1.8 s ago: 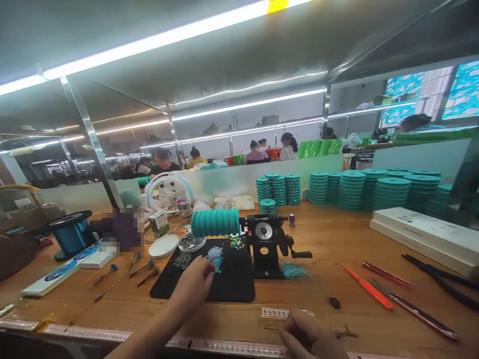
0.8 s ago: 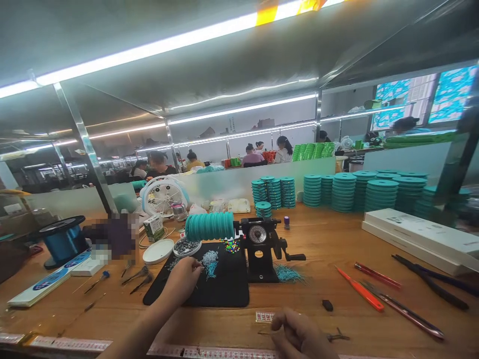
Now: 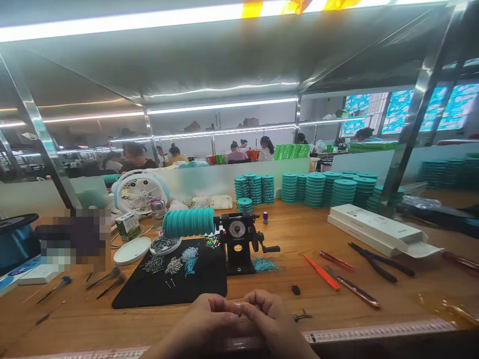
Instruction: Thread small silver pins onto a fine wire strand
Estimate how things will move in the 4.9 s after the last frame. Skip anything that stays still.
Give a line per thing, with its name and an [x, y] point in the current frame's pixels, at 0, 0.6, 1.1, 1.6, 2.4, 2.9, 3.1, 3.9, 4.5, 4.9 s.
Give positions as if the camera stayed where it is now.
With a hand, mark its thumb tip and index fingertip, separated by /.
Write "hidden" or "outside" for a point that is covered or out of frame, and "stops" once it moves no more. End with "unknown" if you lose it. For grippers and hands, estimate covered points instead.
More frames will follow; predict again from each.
fine wire strand: [239, 308] [238, 307] [234, 305] [234, 290] [231, 294] [232, 296] [232, 297] [232, 299] [234, 298] [246, 304]
small silver pin: [238, 305] [236, 304] [233, 303] [228, 281] [229, 286] [230, 288] [230, 289] [230, 290] [233, 296] hidden
left hand: [242, 316]/[234, 318] [244, 316]/[231, 320] [243, 316]/[233, 319] [230, 285]/[224, 285] [229, 287]/[227, 321] [229, 290]/[226, 327] [230, 292]/[228, 324] [229, 293]/[227, 328] [238, 300]/[237, 316] [253, 308]/[249, 328]
right hand: [240, 302]/[242, 315] [240, 304]/[242, 313] [239, 303]/[242, 315] [240, 295]/[238, 305] [236, 301]/[233, 319] [239, 306]/[233, 325] [238, 307]/[233, 326] [240, 309]/[233, 327] [240, 304]/[238, 327] [250, 299]/[251, 313]

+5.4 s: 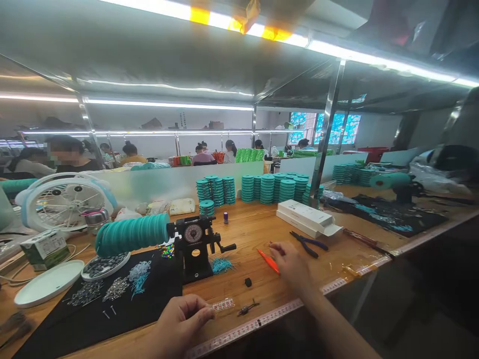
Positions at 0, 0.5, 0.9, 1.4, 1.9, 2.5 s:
red lighter: [273, 246] [267, 241] [256, 264] [256, 261] [256, 264] hidden
fine wire strand: [216, 312] [234, 278] [241, 258] [244, 254] [243, 257] [214, 280]
left hand: [217, 306]/[211, 324] [231, 275]/[228, 289] [236, 256]/[236, 266] [238, 251]/[237, 260] [238, 255]/[237, 266] [212, 274]/[211, 289]
right hand: [264, 253]/[262, 255] [264, 244]/[263, 250] [250, 248]/[251, 265] [250, 248]/[251, 263] [252, 249]/[253, 266] [259, 251]/[258, 257]

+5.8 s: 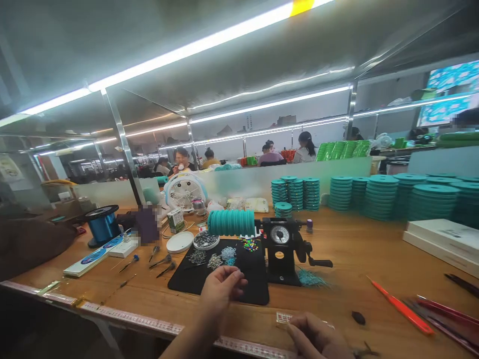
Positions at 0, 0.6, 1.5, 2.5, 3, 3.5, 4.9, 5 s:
fine wire strand: hidden [280, 311] [283, 313] [281, 319] [278, 310] [288, 320] [299, 293] [284, 304]
left hand: [238, 269]/[238, 272] [278, 295]/[260, 298] [284, 313]/[271, 318] [277, 313]/[279, 321] [275, 314]/[278, 326] [282, 323]/[295, 327] [286, 304]/[273, 308] [292, 301]/[280, 302]

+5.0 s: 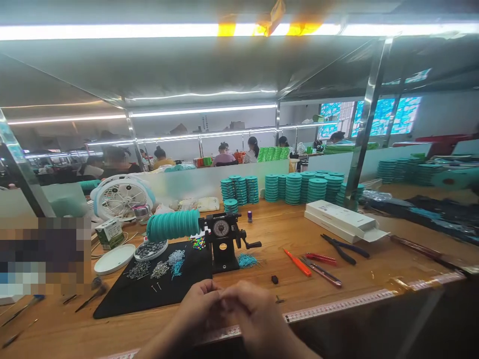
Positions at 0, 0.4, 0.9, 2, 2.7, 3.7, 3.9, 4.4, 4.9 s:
fine wire strand: [222, 295] [222, 299] [228, 281] [228, 281] [226, 282] [236, 285] [232, 286] stops
left hand: [229, 290]/[220, 295] [226, 282]/[219, 285] [227, 281]/[220, 286] [228, 282]/[223, 287] [220, 281]/[216, 283] [226, 281]/[219, 285] [226, 282]/[214, 282] [228, 282]/[219, 285] [227, 280]/[221, 283]
right hand: [231, 298]/[222, 306] [228, 309]/[223, 308] [235, 278]/[231, 286] [232, 279]/[230, 289] [234, 279]/[228, 288] [247, 279]/[245, 284] [238, 287]/[237, 293] [231, 278]/[227, 289] [236, 280]/[236, 292]

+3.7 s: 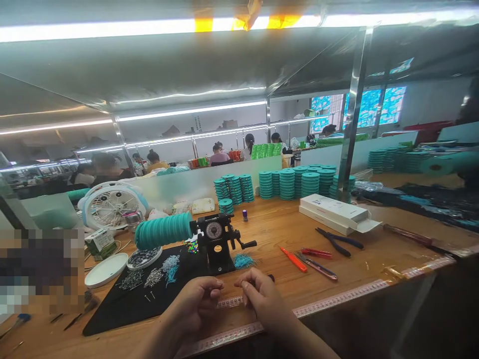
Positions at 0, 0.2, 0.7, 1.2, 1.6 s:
right hand: [242, 281]/[240, 286] [233, 290]/[232, 297] [226, 281]/[222, 293] [231, 283]/[231, 295] [231, 284]/[229, 294]

